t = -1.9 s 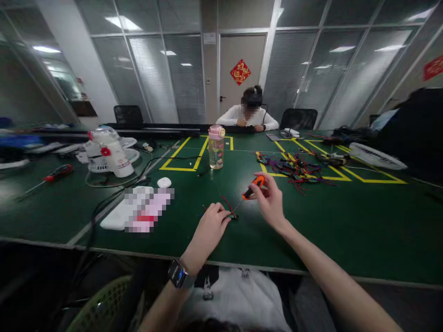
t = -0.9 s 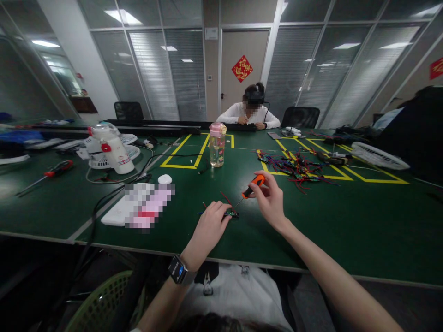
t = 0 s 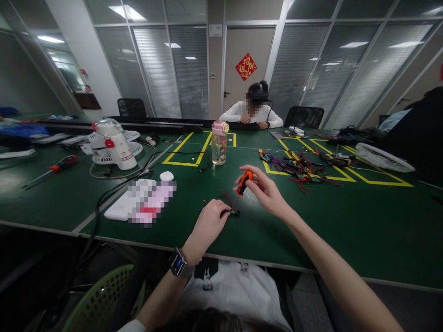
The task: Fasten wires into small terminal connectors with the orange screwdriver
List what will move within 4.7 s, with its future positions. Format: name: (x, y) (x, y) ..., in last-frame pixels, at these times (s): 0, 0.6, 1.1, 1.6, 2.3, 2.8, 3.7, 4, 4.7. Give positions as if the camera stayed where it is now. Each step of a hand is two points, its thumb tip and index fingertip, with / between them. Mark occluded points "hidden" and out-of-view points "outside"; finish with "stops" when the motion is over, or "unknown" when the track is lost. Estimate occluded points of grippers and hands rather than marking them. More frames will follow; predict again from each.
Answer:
orange and black screwdriver: (242, 185) (243, 186) (251, 184) stops
small black terminal connector with wires: (233, 212) (235, 210) (241, 206) stops
left hand: (227, 212)/(232, 212) (229, 211)/(234, 211) (238, 206)/(238, 205) stops
right hand: (247, 182)/(240, 171) (250, 176)/(240, 175) (257, 172)/(254, 173) (258, 166)/(252, 167) (249, 169)/(243, 169) (251, 171)/(252, 172) (251, 169)/(249, 167) (254, 168)/(247, 162) (256, 169)/(250, 168)

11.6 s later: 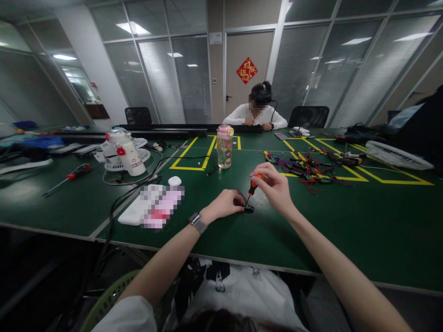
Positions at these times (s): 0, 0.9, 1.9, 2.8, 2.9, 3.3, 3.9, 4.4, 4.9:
right hand: (252, 176)/(249, 177) (263, 174)/(257, 170) (260, 174)/(253, 170) (260, 175)/(256, 173) (261, 173)/(255, 170) (259, 176)/(256, 174) (261, 174)/(256, 170) stops

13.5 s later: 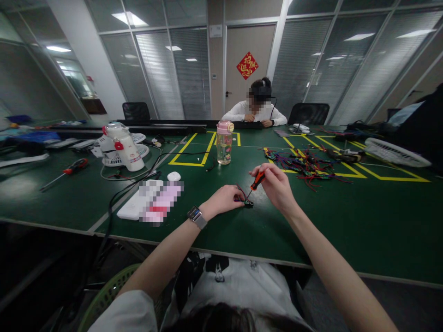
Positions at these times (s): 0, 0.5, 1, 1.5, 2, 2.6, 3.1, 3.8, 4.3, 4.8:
right hand: (264, 169)/(259, 172) (267, 166)/(260, 169) (266, 166)/(259, 166) (262, 168)/(254, 165) (264, 167)/(258, 163) (266, 166)/(260, 165) stops

